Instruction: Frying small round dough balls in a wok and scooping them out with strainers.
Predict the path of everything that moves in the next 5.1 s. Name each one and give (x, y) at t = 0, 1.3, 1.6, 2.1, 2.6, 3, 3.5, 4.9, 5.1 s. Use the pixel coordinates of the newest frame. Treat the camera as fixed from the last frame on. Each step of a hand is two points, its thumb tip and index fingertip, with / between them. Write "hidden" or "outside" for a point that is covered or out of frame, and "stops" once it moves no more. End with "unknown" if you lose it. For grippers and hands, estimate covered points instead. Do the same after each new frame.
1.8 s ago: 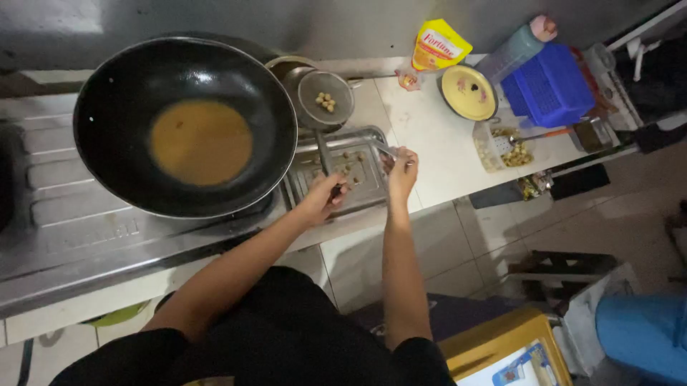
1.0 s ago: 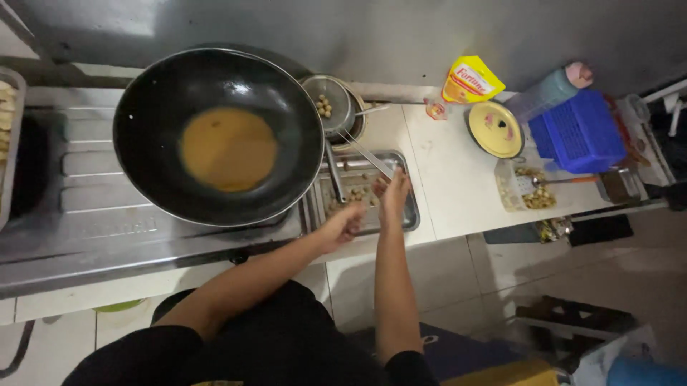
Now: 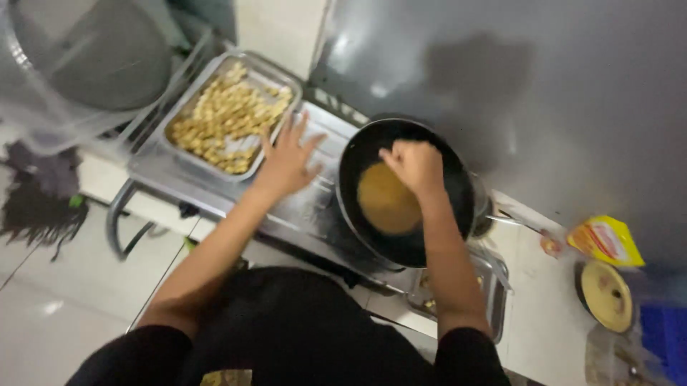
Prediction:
handful of small pale dough balls: hidden (281, 115) (292, 93) (292, 105) (286, 114) (332, 122) (416, 230) (413, 230) (410, 228)
left hand: (320, 166)/(322, 134) (267, 131)/(269, 126) (266, 131)/(274, 128) (259, 112)/(262, 104) (253, 103)/(257, 95) (273, 110)/(276, 99) (396, 185)/(399, 181) (377, 215)/(382, 212) (376, 212)/(386, 214)
right hand: (381, 157)/(396, 160) (288, 124)/(281, 116) (287, 89)/(284, 83) (289, 109)/(289, 104) (283, 118)/(285, 118) (331, 131)/(329, 128) (408, 235)/(410, 231) (408, 234)/(407, 227) (406, 234)/(402, 225)

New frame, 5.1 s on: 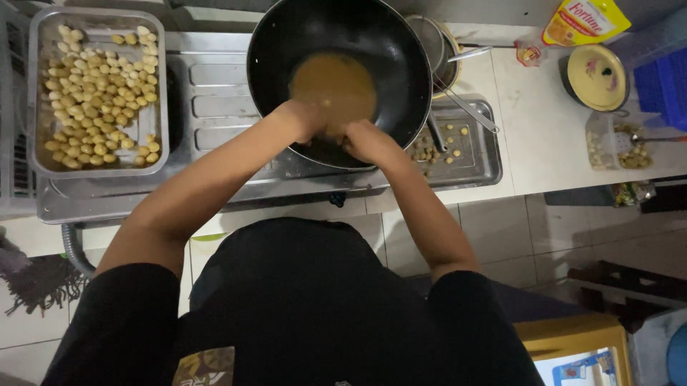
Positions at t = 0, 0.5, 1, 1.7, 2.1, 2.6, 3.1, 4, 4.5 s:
small wire mesh strainer: (428, 44) (428, 44) (428, 44) (428, 44) (428, 44) (424, 43) (438, 46) (506, 118) (505, 133)
perforated metal skimmer with dark handle: (434, 127) (434, 127) (434, 127) (434, 127) (434, 127) (421, 96) (427, 100) (478, 80) (488, 80)
handful of small pale dough balls: (346, 138) (341, 111) stops
small batch of fried dough balls: hidden hidden hidden (435, 49) (435, 49) (428, 45) (443, 47) (513, 129) (514, 142)
left hand: (305, 144)/(318, 137) (302, 129)/(314, 125) (286, 91)/(284, 87) (392, 143)/(386, 122) (450, 158)/(446, 168) (424, 116)/(436, 130) (439, 116)/(437, 127) (442, 176)/(434, 176) (430, 180)/(422, 178)
right hand: (347, 145)/(338, 139) (354, 142)/(345, 139) (360, 113)/(369, 110) (430, 85)/(436, 69) (477, 99)/(492, 81) (437, 108)/(455, 101) (457, 106)/(467, 105) (527, 180)/(539, 195) (518, 194)/(531, 199)

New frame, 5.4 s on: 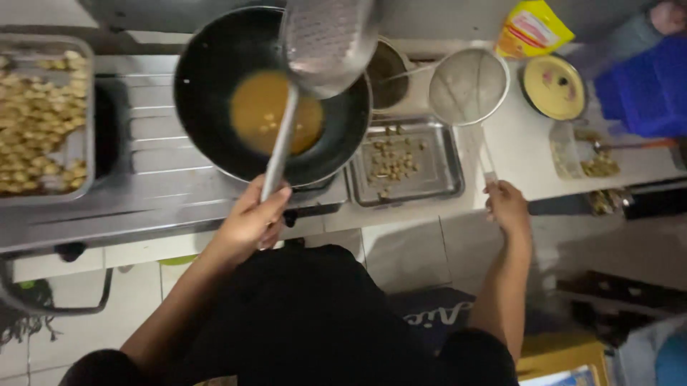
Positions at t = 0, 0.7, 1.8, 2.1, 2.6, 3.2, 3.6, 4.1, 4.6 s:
small wire mesh strainer: (469, 88) (277, 84) (199, 62) (218, 67) (245, 77) (252, 80) (215, 100) (218, 75) (205, 104)
perforated metal skimmer with dark handle: (325, 45) (204, 86) (195, 92) (201, 95) (218, 98) (172, 98) (174, 118) (192, 121) (199, 121)
left hand: (285, 193)/(284, 193) (218, 206)/(216, 210) (187, 191)/(198, 173) (203, 184)/(186, 172) (141, 114)/(142, 126) (152, 123)/(142, 154) (185, 133)/(178, 152) (194, 148)/(185, 171) (199, 157)/(185, 182)
right hand: (489, 185)/(485, 194) (396, 151)/(394, 125) (365, 103)/(365, 92) (359, 114)/(356, 99) (350, 115)/(347, 106) (379, 128)/(373, 119) (368, 146)/(358, 145) (368, 145)/(360, 140) (370, 155)/(360, 158)

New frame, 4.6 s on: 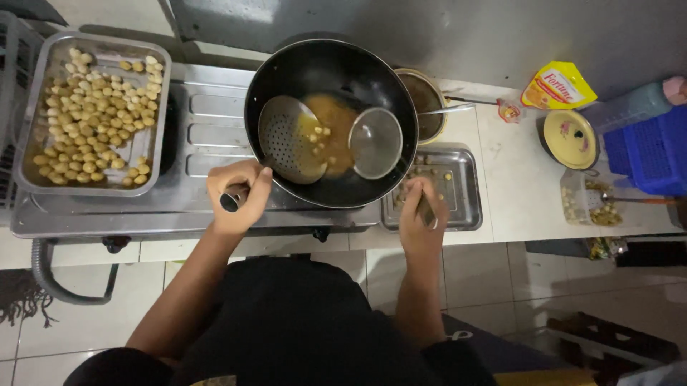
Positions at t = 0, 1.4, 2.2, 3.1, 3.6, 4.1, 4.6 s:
small wire mesh strainer: (376, 144) (337, 88) (332, 103) (343, 119) (334, 119) (350, 113) (331, 121)
handful of small pale dough balls: (320, 140) (311, 135) (306, 132) (295, 143) (298, 145) (290, 146) (293, 149)
left hand: (266, 170)/(251, 192) (257, 162)/(252, 188) (242, 163)/(238, 188) (240, 170)/(236, 194) stops
right hand: (418, 182)/(406, 184) (389, 164)/(385, 158) (372, 172)/(370, 166) (396, 177)/(385, 177) (391, 180)/(385, 173) (395, 179)/(385, 174) (397, 180)/(386, 177)

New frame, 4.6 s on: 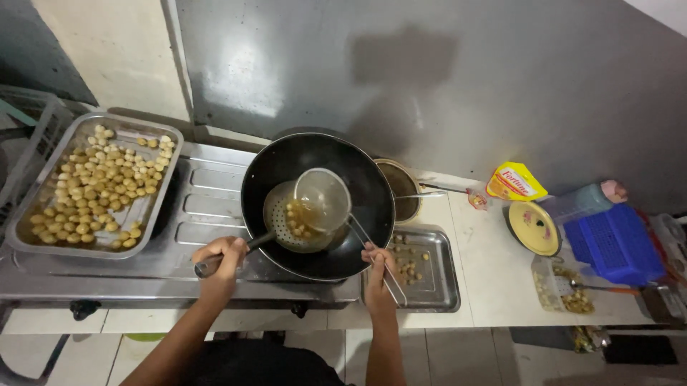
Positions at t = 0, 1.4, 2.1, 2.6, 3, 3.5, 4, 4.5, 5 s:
small wire mesh strainer: (323, 200) (332, 200) (331, 200) (348, 201) (331, 207) (346, 200) (329, 212) (350, 202) (331, 207)
perforated metal skimmer with dark handle: (295, 220) (299, 215) (300, 217) (307, 218) stops

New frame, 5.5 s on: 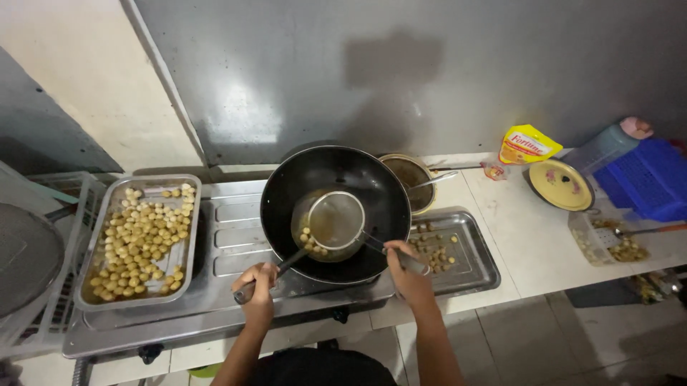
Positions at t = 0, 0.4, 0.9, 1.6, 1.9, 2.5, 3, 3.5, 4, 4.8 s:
small wire mesh strainer: (337, 221) (338, 215) (336, 219) (334, 225) (357, 214) (337, 228) (344, 212) (347, 217) (342, 210) (352, 218)
handful of small pale dough balls: (311, 242) (310, 236) (305, 232) (303, 239) (328, 238) (316, 246) (313, 238) (313, 240) (308, 242) (315, 243)
right hand: (391, 249)/(388, 246) (394, 227)/(395, 227) (389, 226)/(395, 232) (403, 236)/(402, 238) (404, 244)/(406, 247) (399, 246)/(391, 242) (400, 242)/(390, 242) (396, 242)/(388, 243) (399, 245)/(388, 246) (399, 248)/(390, 249)

